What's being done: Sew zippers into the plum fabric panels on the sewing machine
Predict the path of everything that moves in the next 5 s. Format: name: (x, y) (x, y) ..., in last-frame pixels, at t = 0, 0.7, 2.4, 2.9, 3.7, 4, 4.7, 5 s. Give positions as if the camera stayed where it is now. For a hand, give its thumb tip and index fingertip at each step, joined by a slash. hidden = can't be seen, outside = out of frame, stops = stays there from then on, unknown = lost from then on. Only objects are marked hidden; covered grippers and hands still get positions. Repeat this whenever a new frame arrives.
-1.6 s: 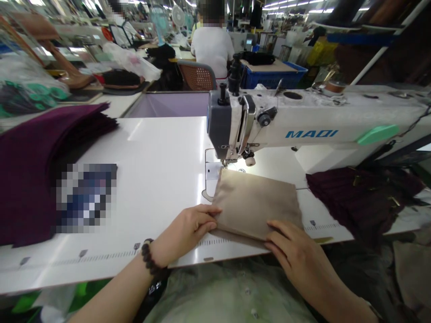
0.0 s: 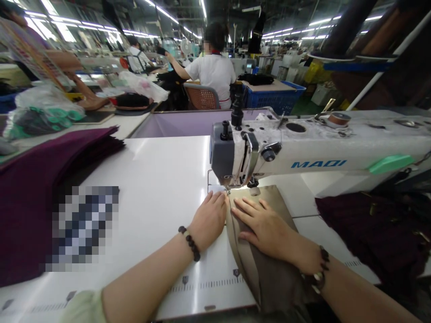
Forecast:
beige pocket lining fabric: (268, 247) (266, 248) hidden hidden (270, 246) (264, 247) (268, 256) (271, 268)
plum zipper with gold pull: hidden hidden (415, 263) outside (234, 238) (233, 239) (240, 254) (243, 265)
left hand: (224, 210)/(230, 199) (245, 317)/(260, 300) unknown
right hand: (241, 231)/(231, 210) (239, 228)/(226, 213) outside/(395, 264) outside (248, 282)/(230, 276) (243, 240)/(227, 252) (239, 227)/(232, 210) (242, 234)/(233, 216)

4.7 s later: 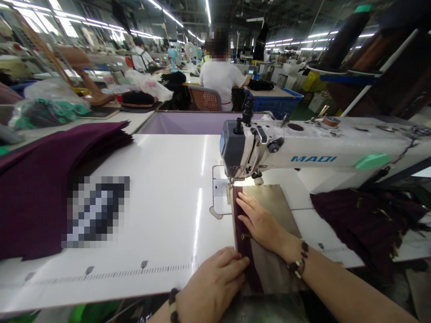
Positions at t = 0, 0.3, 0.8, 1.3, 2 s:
beige pocket lining fabric: (268, 238) (271, 247) (271, 245) (271, 236) (267, 229)
plum zipper with gold pull: (243, 238) (247, 245) (247, 242) (246, 229) (250, 224)
left hand: (246, 281)/(249, 281) (252, 292)/(253, 294) (235, 221)/(240, 214) (235, 211)/(238, 198) (241, 246)/(247, 232)

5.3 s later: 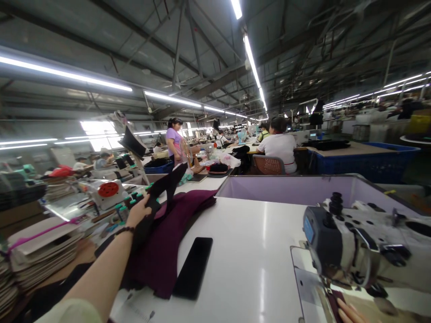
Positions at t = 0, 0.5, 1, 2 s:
beige pocket lining fabric: (374, 311) (374, 311) (374, 311) outside
plum zipper with gold pull: (338, 310) (338, 310) (338, 310) outside
plum fabric panel with slot: hidden (180, 238) (256, 308) (293, 295)

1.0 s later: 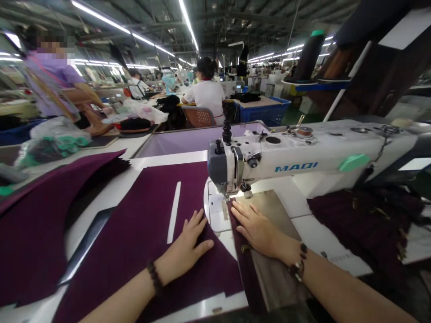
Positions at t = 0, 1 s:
plum fabric panel with slot: (162, 247) (186, 226)
left hand: (209, 241)/(208, 216) (230, 232)/(238, 219)

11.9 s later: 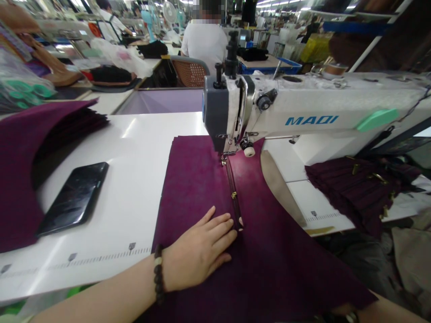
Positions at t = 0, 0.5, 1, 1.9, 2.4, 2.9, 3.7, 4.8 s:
beige pocket lining fabric: hidden hidden (276, 185) (277, 186) (274, 179) (271, 170) (262, 158) (263, 156)
plum zipper with gold pull: (234, 195) (234, 194) (233, 195) (234, 194) (234, 189) (231, 178) (225, 165) (227, 159)
plum fabric panel with slot: (242, 235) (242, 233) (242, 232) (238, 228) (238, 222) (235, 206) (221, 190) (221, 181)
left hand: (232, 255)/(239, 233) (238, 256)/(243, 234) (236, 259)/(243, 234) (242, 261)/(246, 233) (241, 252)/(245, 227) (235, 229)/(240, 211) (225, 194)/(231, 184) (228, 199)/(231, 179)

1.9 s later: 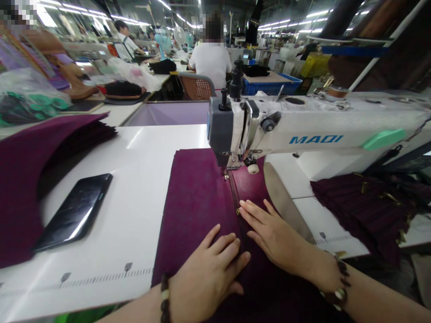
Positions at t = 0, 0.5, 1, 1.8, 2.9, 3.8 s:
beige pocket lining fabric: (283, 205) (280, 197) (276, 187) (267, 173) stops
plum zipper with gold pull: (238, 211) (237, 206) (235, 193) (229, 179) (231, 173) (230, 174)
plum fabric panel with slot: (242, 249) (242, 243) (239, 224) (225, 206) (224, 196) (226, 192)
left hand: (247, 289)/(251, 255) (246, 278)/(249, 248) (239, 251)/(244, 229) (228, 211)/(235, 199) (232, 215)/(235, 194) (229, 209)/(234, 194)
right hand: (252, 228)/(237, 211) (250, 223)/(237, 206) (243, 211)/(234, 192) (235, 184)/(230, 174) (231, 182)/(233, 184) (234, 175)/(232, 180)

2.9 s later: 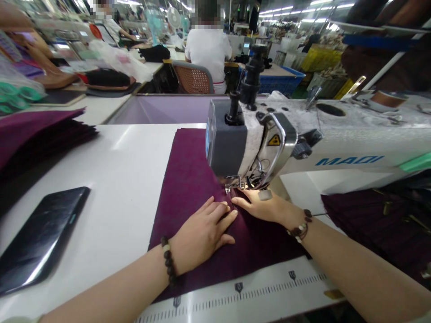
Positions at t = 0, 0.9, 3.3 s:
beige pocket lining fabric: (277, 188) (277, 187) (284, 251)
plum fabric panel with slot: (226, 215) (227, 210) (263, 197)
left hand: (235, 242)/(238, 213) (232, 234)/(237, 214) (211, 212)/(224, 203)
right hand: (234, 198)/(235, 198) (236, 189)/(234, 193) unknown

